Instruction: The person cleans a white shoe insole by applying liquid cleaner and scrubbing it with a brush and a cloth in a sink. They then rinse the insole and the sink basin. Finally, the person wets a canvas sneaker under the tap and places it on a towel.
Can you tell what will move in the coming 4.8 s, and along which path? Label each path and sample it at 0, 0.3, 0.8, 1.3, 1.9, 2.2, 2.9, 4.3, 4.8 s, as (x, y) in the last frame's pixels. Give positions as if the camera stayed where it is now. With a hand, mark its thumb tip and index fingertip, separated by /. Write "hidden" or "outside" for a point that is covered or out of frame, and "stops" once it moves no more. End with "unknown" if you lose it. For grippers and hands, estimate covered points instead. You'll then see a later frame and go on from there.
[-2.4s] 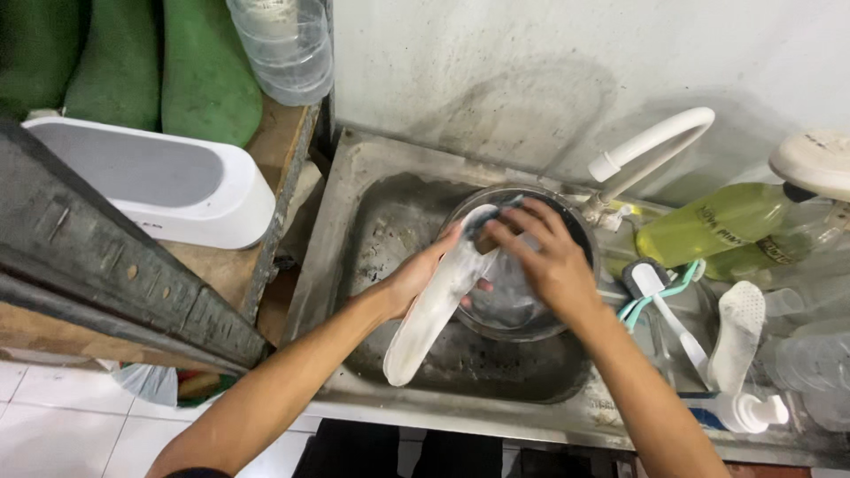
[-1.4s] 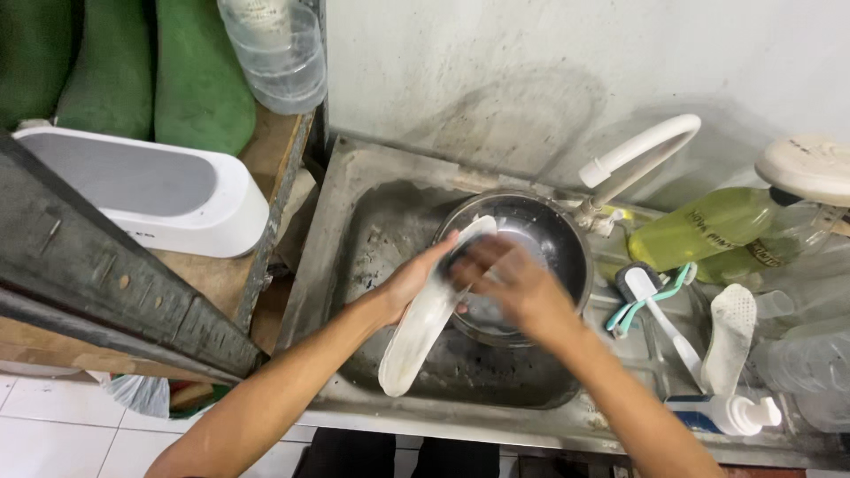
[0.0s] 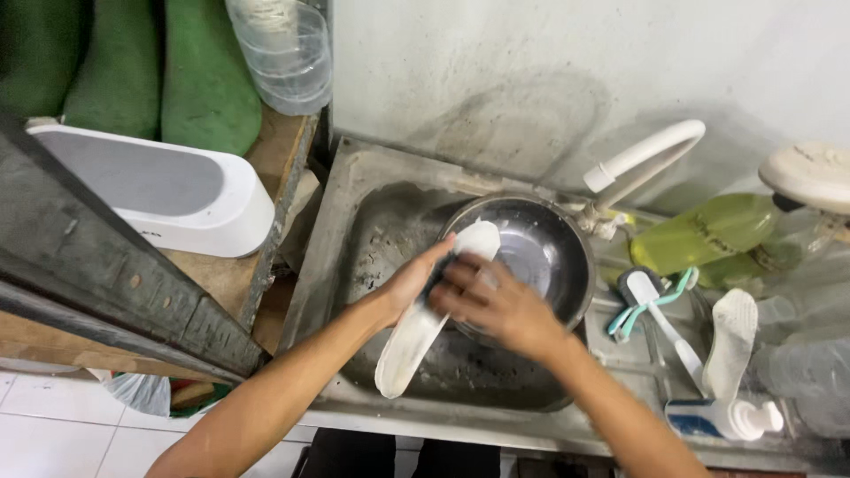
white shoe insole: (430, 311) (432, 285) (437, 289) (432, 293) (458, 259) (461, 259) (470, 280) (458, 217) (468, 315)
wooden scrub brush: (448, 285) (478, 266) (423, 319) (454, 273) (450, 291) (437, 312) (646, 383) stops
dark gray cloth: hidden hidden hidden hidden hidden hidden outside (453, 280) (532, 238)
left hand: (446, 237)/(470, 260) (445, 218)/(473, 240) (456, 233)/(480, 255) (443, 232)/(470, 249) (464, 237)/(476, 236) (460, 240)/(465, 236) (461, 252)/(482, 250) (427, 283)/(455, 217) (507, 371)/(505, 271)
right hand: (469, 297)/(445, 286) (491, 291)/(471, 272) (450, 324)/(415, 322) (471, 291)/(445, 277) (465, 317)/(442, 299) (453, 320)/(459, 285) outside (441, 341)/(414, 301) (579, 261)/(608, 201)

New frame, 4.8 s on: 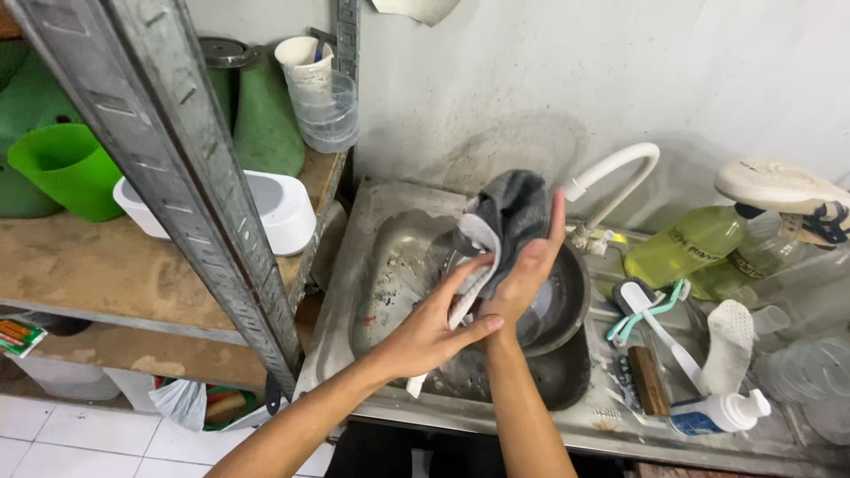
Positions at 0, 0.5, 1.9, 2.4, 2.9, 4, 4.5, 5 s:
white shoe insole: (467, 292) (460, 302) (485, 229) (646, 323) (749, 334) (733, 341) stops
dark gray cloth: (511, 226) (489, 242) (493, 367) outside hidden hidden hidden hidden
steel wash bowl: (531, 295) (531, 295) (531, 295) (531, 295) (531, 295) (516, 284) stops
left hand: (500, 332)/(495, 257) (470, 335)/(495, 290) (482, 227)/(499, 216) (638, 297)/(641, 303) (763, 317)/(729, 294) (463, 278)/(460, 250) (452, 274)/(454, 258) (451, 273)/(450, 259)
right hand: (549, 242)/(570, 199) (534, 199)/(496, 207) (508, 381)/(502, 362) outside outside (599, 263)/(609, 245) (581, 268)/(592, 265) (574, 283)/(587, 287)

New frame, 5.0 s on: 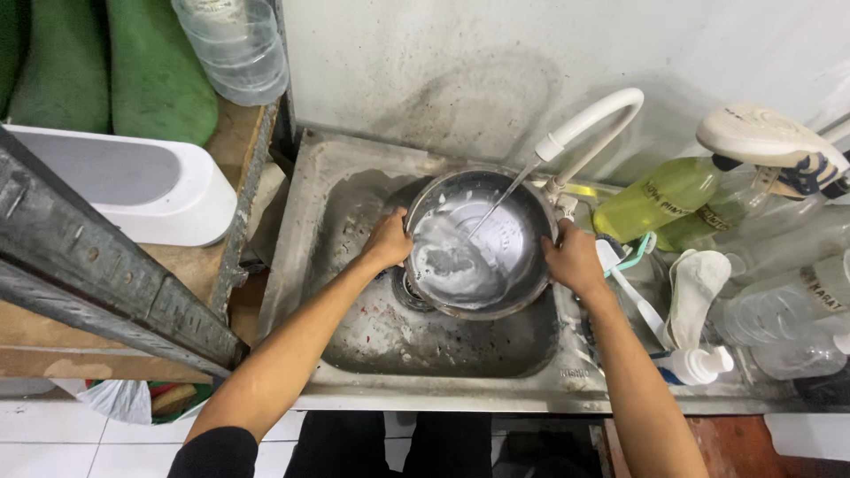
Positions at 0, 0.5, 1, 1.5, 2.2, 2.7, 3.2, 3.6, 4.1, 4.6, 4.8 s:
steel wash bowl: (479, 244) (476, 199) (471, 187) (469, 243) (494, 215) (482, 200) (463, 236) (481, 259) stops
left hand: (411, 241)/(410, 225) (397, 198)/(394, 178) (393, 182)/(393, 150) (399, 239)/(391, 229) (411, 216)/(408, 190) (417, 227)/(395, 203) (391, 205)/(393, 187) (415, 224)/(413, 193) (431, 194)/(426, 157) (516, 269)/(535, 227) (608, 431)/(653, 422)
right hand: (542, 246)/(554, 248) (549, 213)/(552, 216) (538, 206)/(546, 207) (540, 236)/(547, 239) (567, 209)/(577, 207) (554, 184)/(560, 176) (532, 231)/(540, 232) (551, 245)/(554, 227) (672, 330)/(683, 309) outside outside

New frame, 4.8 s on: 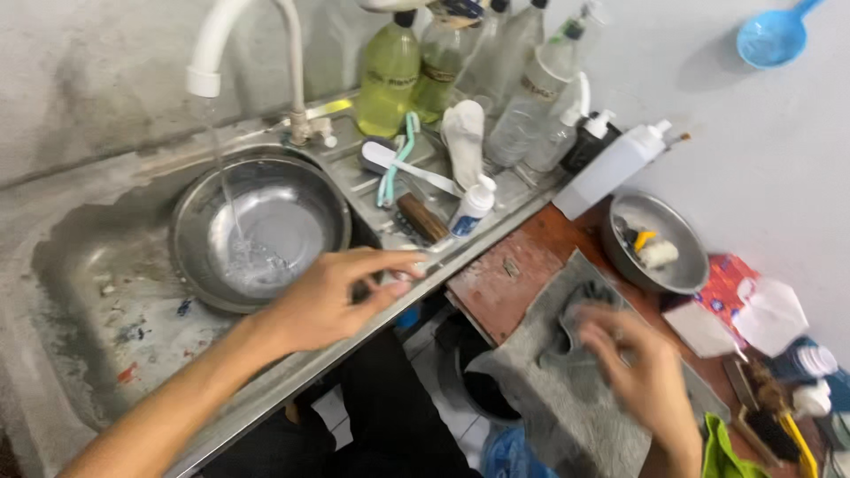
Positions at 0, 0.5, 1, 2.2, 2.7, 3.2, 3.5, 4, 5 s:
dark gray cloth: (582, 325) (616, 296) (642, 303) hidden hidden hidden hidden hidden (653, 236)
beige canvas sneaker with navy stripes: (438, 8) (438, 8) (438, 8) (438, 8) (438, 8) outside outside outside (344, 167)
left hand: (405, 298)/(432, 266) (597, 252)/(631, 255) (655, 318)/(642, 250) (184, 269)/(177, 258) (208, 265)/(198, 238) (217, 263)/(204, 236) (215, 263)/(205, 237) (238, 258)/(233, 231) (302, 160)/(303, 147)
right hand: (583, 341)/(574, 319) (584, 316)/(595, 298) (645, 286)/(642, 292) (322, 200)/(316, 186) (294, 163)/(292, 149) outside outside outside (356, 187)/(362, 159)

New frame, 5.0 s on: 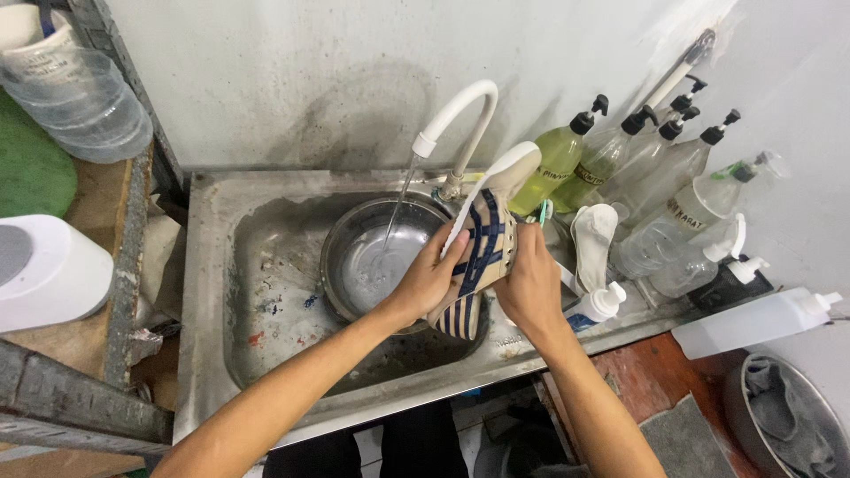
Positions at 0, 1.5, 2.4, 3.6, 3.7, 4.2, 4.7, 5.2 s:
beige canvas sneaker with navy stripes: (486, 239) (494, 264) (433, 287) (527, 332) (553, 359) outside outside outside
left hand: (480, 232)/(473, 218) (472, 285)/(494, 248) (426, 274)/(424, 246) (528, 336)/(534, 338) (552, 362)/(567, 370) outside outside outside
right hand: (496, 261)/(512, 240) (511, 255)/(483, 241) (516, 229)/(521, 203) (694, 432)/(703, 416) outside/(722, 477) outside outside outside

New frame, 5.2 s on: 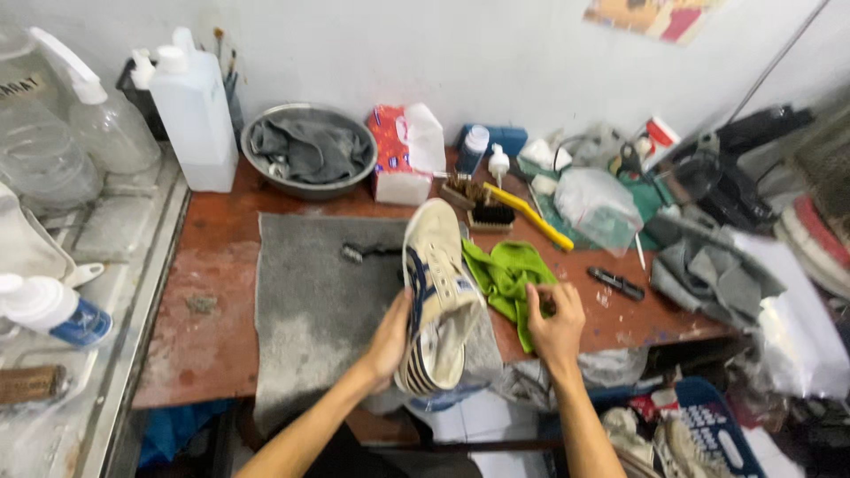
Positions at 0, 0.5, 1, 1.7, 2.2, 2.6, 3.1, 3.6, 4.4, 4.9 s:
beige canvas sneaker with navy stripes: (440, 295) (448, 297) (582, 234) outside outside outside hidden outside outside outside
black shoe tree: hidden hidden hidden outside outside outside (88, 55) outside (177, 468) outside
left hand: (415, 292)/(425, 289) (422, 315)/(420, 302) (545, 260)/(530, 245) outside outside/(845, 73) outside unknown
right hand: (531, 292)/(537, 300) (521, 295)/(529, 301) (725, 161)/(725, 159) unknown

